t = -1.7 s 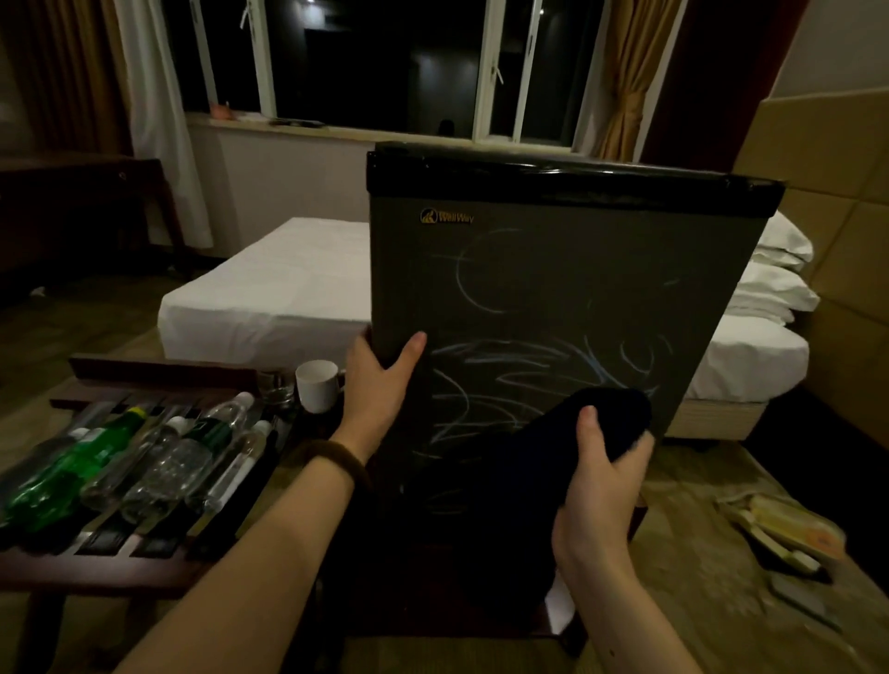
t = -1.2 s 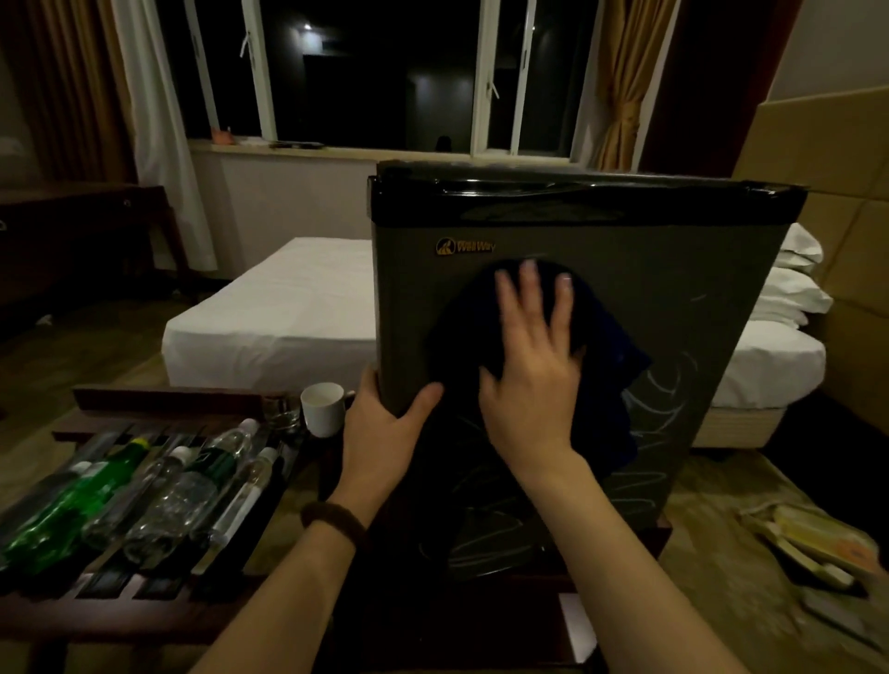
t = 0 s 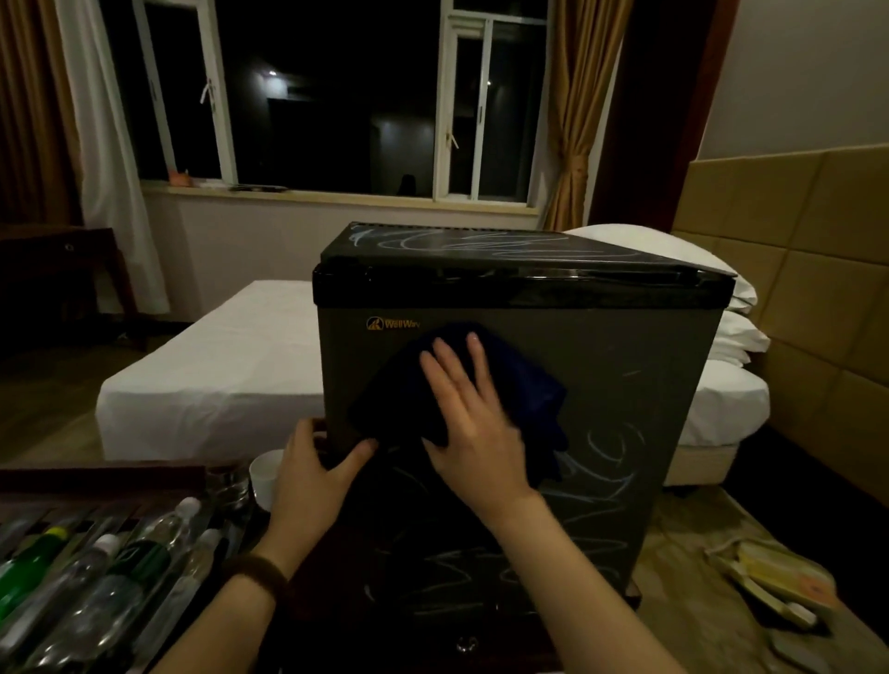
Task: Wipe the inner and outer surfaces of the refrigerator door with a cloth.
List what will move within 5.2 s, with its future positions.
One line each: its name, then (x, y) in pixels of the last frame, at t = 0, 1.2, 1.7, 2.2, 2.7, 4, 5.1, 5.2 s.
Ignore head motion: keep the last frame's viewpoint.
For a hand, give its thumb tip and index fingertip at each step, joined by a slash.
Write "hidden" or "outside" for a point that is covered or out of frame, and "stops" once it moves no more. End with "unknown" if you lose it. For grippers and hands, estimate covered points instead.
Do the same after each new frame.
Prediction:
dark blue cloth: (465, 410) (658, 403) (648, 395) (651, 391) (560, 432) (420, 552) (433, 634) (415, 626)
left hand: (372, 440)/(342, 421) (372, 444)/(342, 429) (409, 390)/(321, 333) (423, 315)/(384, 274) (419, 328)/(387, 267) (349, 464)/(341, 450) (341, 470)/(338, 460) (343, 486)/(340, 476)
right hand: (419, 436)/(423, 349) (643, 381)/(687, 316) (642, 373)/(670, 295) (640, 378)/(664, 298) (521, 444)/(517, 356) (390, 572)/(383, 492) outside/(381, 606) (391, 649)/(369, 578)

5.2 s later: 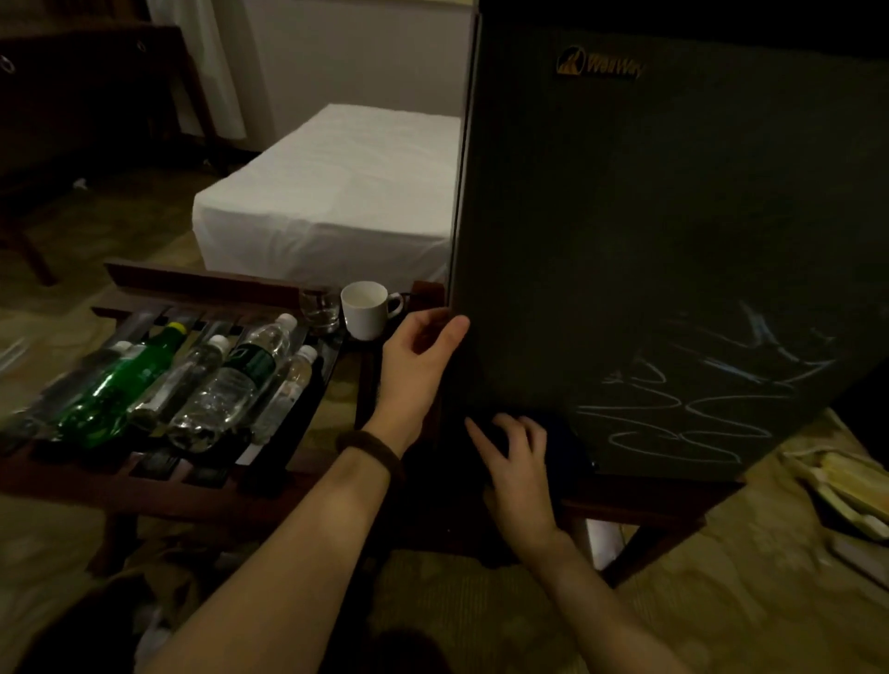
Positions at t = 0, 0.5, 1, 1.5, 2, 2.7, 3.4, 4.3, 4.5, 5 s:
dark blue cloth: (514, 466) (542, 492) (544, 467) (565, 466) (572, 432) (592, 454) (609, 414) (678, 363) (678, 366) (736, 390)
left hand: (462, 317)/(458, 306) (431, 354)/(447, 351) (471, 372)/(446, 354) (473, 372)/(447, 354) (482, 373)/(451, 358) (473, 372)/(447, 358) (468, 373)/(442, 356) (584, 331)/(561, 252) (623, 311)/(658, 215) (598, 329)/(653, 224)
right hand: (484, 479)/(472, 415) (506, 522)/(491, 459) (532, 492)/(508, 432) (549, 481)/(529, 426) (577, 428)/(563, 377) (594, 453)/(629, 412) (628, 400)/(655, 361) (733, 323)/(794, 289) (621, 356)/(659, 289) (735, 374)/(826, 308)

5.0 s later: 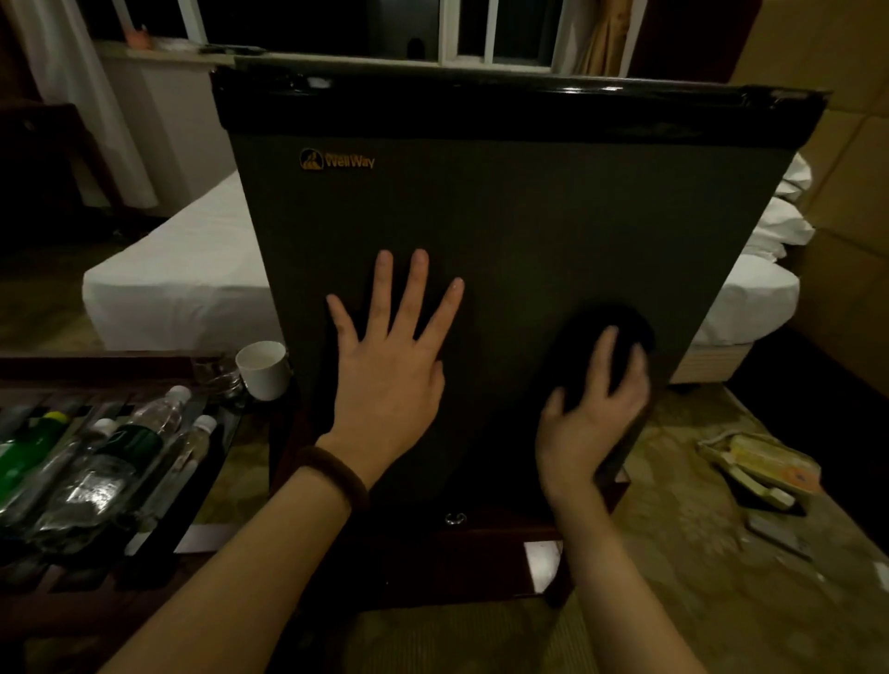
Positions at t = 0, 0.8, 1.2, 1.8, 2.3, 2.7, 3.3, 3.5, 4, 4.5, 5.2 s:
dark blue cloth: (563, 403) (479, 463) (482, 460) (495, 511) (501, 503) (508, 476) (516, 483) (509, 544) (521, 537) (536, 526) (477, 554)
left hand: (434, 366)/(447, 273) (434, 471)/(392, 396) (394, 498)/(353, 447) (429, 515)/(372, 455) (436, 511)/(380, 450) (440, 505)/(390, 444) (434, 509)/(399, 457) (436, 510)/(400, 458) (445, 517)/(409, 465) (452, 518)/(421, 455) (391, 526)/(355, 467)
right hand: (565, 388)/(610, 324) (477, 492)/(461, 426) (483, 474)/(472, 420) (496, 500)/(539, 458) (510, 479)/(567, 451) (507, 448)/(565, 412) (536, 447)/(594, 417) (529, 499)/(572, 478) (541, 490)/(583, 471) (560, 476)/(590, 461) (507, 503)/(533, 480)

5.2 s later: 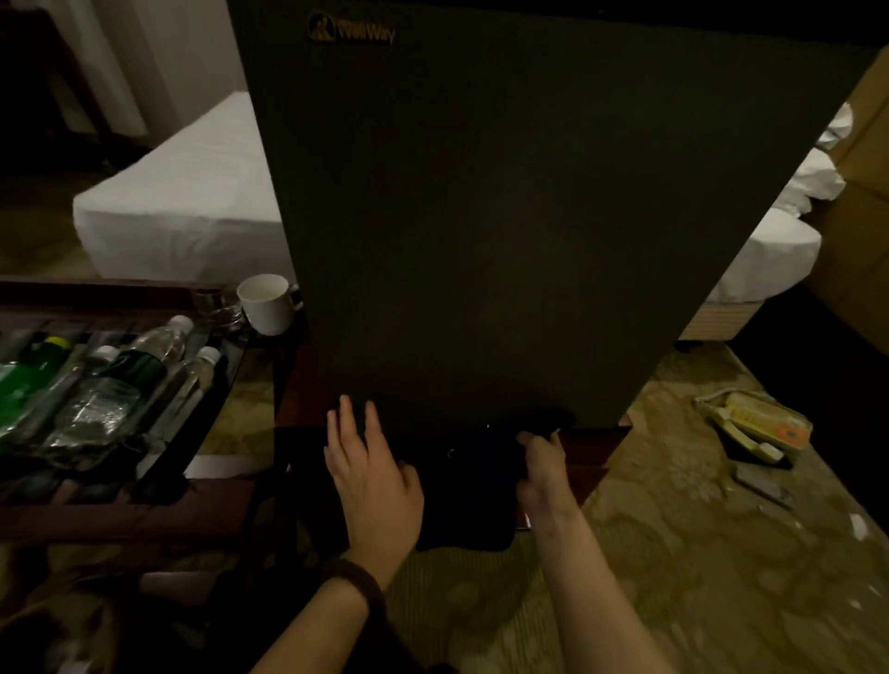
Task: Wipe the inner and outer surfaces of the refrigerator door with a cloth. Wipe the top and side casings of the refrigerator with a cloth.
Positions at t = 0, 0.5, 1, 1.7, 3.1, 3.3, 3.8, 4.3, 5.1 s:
dark blue cloth: (479, 486) (374, 466) (351, 500) outside outside outside outside outside outside
left hand: (398, 454)/(363, 396) (333, 487)/(311, 427) (301, 430)/(303, 377) outside outside outside outside outside outside
right hand: (512, 440)/(538, 420) (346, 462)/(391, 428) (344, 447)/(355, 378) outside outside outside outside outside outside

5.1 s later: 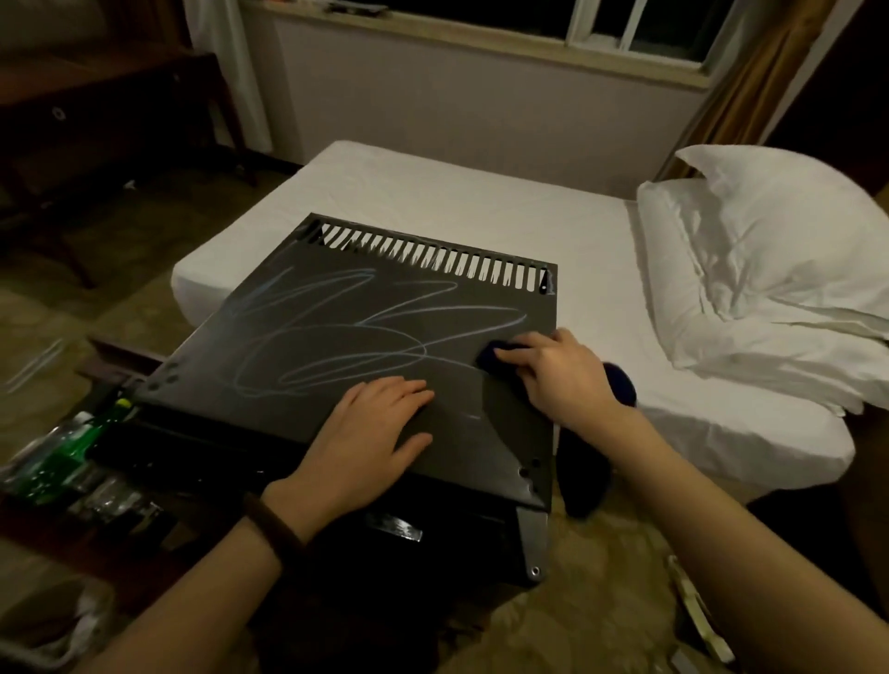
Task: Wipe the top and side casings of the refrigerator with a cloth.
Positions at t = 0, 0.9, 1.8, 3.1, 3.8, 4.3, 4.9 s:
dark blue cloth: (576, 410) (549, 427) (463, 428) (336, 412) (384, 415) (332, 412) (320, 404)
left hand: (436, 427)/(440, 380) (354, 416)/(360, 374) (282, 395)/(291, 356) (178, 358)/(175, 334) (173, 353)/(171, 377) (159, 354)/(165, 380) (170, 354)/(186, 351)
right hand: (514, 355)/(488, 334) (466, 369)/(437, 342) (358, 405)/(343, 366) (248, 409)/(227, 385) (307, 407)/(299, 377) (235, 399)/(226, 365) (216, 399)/(214, 361)

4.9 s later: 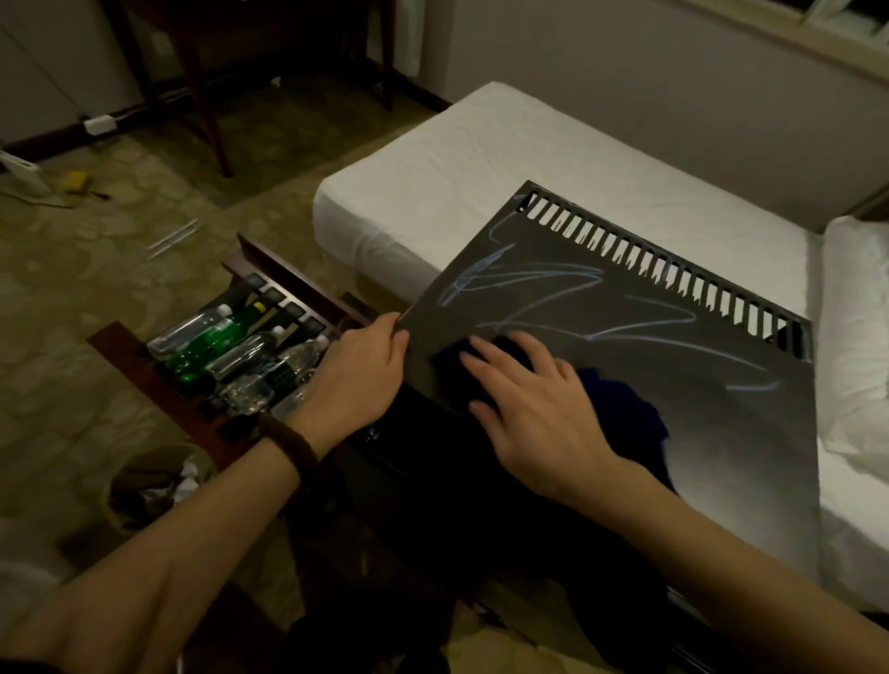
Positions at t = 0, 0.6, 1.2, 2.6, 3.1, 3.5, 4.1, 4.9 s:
dark blue cloth: (576, 438) (557, 402) (560, 372) (680, 444) (706, 461) (720, 430) (757, 479) (727, 474)
left hand: (408, 321)/(411, 316) (406, 317)/(410, 309) (408, 320)/(409, 311) (439, 334)/(412, 285) (457, 340)/(436, 277) (595, 399)/(573, 329) (600, 400)/(577, 328) (587, 395)/(581, 328)
right hand: (464, 393)/(455, 344) (457, 331)/(454, 290) (471, 300)/(471, 261) (609, 370)/(595, 320) (631, 382)/(623, 333) (663, 336)/(656, 299) (742, 370)/(744, 334) (658, 388)/(651, 341)

